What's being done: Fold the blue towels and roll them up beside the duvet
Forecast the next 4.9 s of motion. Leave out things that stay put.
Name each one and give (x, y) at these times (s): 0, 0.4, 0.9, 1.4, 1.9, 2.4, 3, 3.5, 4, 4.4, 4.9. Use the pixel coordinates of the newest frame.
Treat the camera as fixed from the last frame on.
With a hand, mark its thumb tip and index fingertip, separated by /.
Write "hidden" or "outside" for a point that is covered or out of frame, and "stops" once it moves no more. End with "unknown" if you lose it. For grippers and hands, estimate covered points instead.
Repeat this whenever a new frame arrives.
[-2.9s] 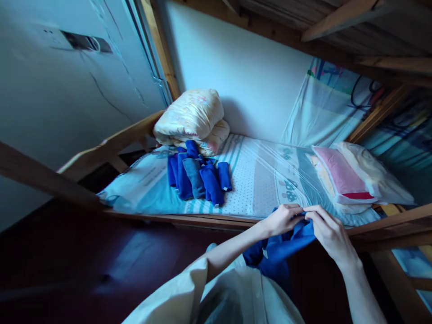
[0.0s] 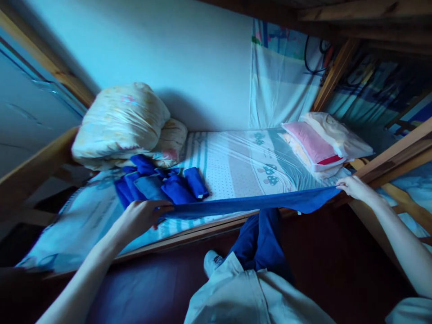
blue towel: (255, 203) (254, 204) (257, 159) (253, 176) (253, 187) (250, 185) (248, 187) (246, 188) (252, 188) (258, 187) (260, 186)
left hand: (166, 207)/(172, 209) (190, 195)/(189, 200) (195, 158)/(200, 158) (209, 193)/(212, 192) (207, 211)/(208, 210) (231, 196)/(229, 190) (232, 199)/(229, 190) (232, 200)/(229, 190) (231, 200)/(228, 192) (248, 194)/(245, 186) (242, 189)/(241, 183)
right hand: (334, 185)/(334, 187) (320, 178)/(324, 180) (311, 154)/(309, 152) (296, 180)/(292, 179) (298, 194)/(294, 194) (257, 182)/(255, 177) (241, 194)/(239, 187) (272, 187)/(273, 180) (283, 184)/(285, 178) stops

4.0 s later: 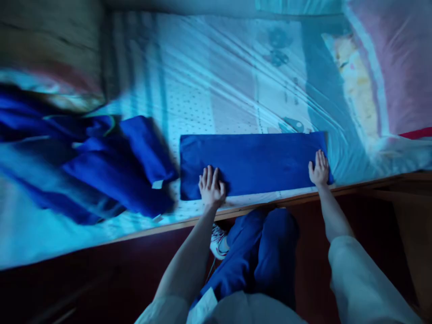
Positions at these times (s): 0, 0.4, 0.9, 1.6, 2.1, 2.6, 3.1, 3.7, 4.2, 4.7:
blue towel: (257, 164) (267, 162) (271, 161) (274, 160) (273, 161) (262, 162) (245, 163) (244, 164) (239, 159) (239, 161)
left hand: (221, 182)/(216, 167) (249, 174)/(244, 160) (239, 165)/(238, 153) (265, 171)/(263, 158) (210, 145)/(204, 133) (222, 166)/(220, 152) stops
right hand: (310, 162)/(315, 150) (310, 161)/(314, 150) (310, 162)/(314, 150) (310, 161)/(314, 151) (310, 161)/(314, 151) (311, 162)/(314, 151) (260, 158)/(260, 144) (313, 134)/(319, 129) (265, 187)/(266, 185) (263, 190)/(262, 192)

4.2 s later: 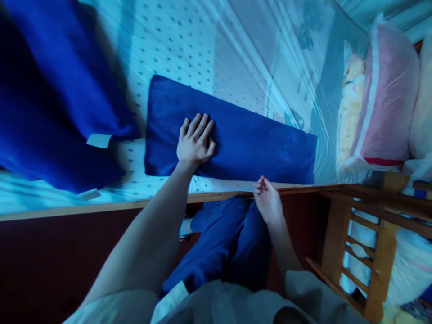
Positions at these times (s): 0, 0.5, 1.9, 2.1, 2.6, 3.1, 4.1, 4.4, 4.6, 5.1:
blue towel: (236, 140) (235, 142) (264, 149) (260, 162) (297, 318) hidden (214, 249) (258, 91) (241, 115) (227, 134)
left hand: (215, 141)/(214, 120) (214, 142)/(214, 120) (270, 106)/(269, 102) (273, 101)/(269, 96) unknown
right hand: (261, 177)/(261, 176) (252, 179)/(250, 181) (259, 178)/(253, 182) (272, 196)/(264, 197) outside/(425, 268) unknown

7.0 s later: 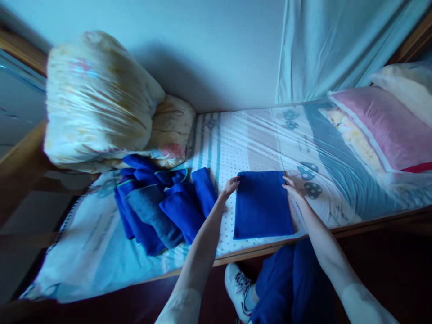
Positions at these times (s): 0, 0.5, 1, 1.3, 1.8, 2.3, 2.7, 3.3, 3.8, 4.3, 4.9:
left hand: (240, 181)/(240, 177) (244, 182)/(243, 173) (252, 182)/(247, 172) (255, 204)/(250, 192) (244, 234)/(242, 221) (235, 237)/(233, 230) (237, 230)/(234, 225) (239, 238)/(238, 233) (238, 225)/(237, 222) stops
right hand: (282, 184)/(280, 175) (277, 179)/(279, 171) (272, 182)/(276, 171) (272, 186)/(277, 176) (284, 215)/(286, 202) (287, 226)/(290, 224) (292, 226)/(291, 220) (290, 236)/(288, 229) (287, 222)/(286, 217) (289, 220)/(289, 215) (289, 217)/(289, 215)

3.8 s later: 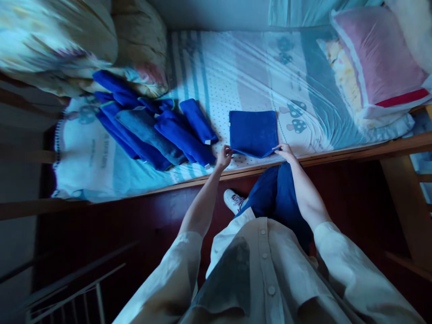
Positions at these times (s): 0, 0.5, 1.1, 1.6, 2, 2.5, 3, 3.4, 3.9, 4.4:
blue towel: (254, 133) (253, 135) (253, 135) (254, 134) (253, 134) (254, 139) stops
left hand: (232, 150)/(231, 149) (230, 153)/(229, 152) (230, 152)/(228, 152) (235, 154)/(234, 146) (239, 158)/(242, 147) (235, 162)/(241, 154) (231, 165)/(239, 159) (230, 156)/(231, 156) (230, 156)/(229, 156) (231, 156)/(230, 149)
right hand: (274, 151)/(273, 148) (276, 151)/(276, 148) (276, 149)/(276, 148) (272, 150)/(269, 145) (272, 154)/(268, 149) (274, 156)/(271, 156) (276, 160)/(271, 157) (275, 152)/(275, 150) (274, 152)/(275, 152) (274, 150)/(273, 145)

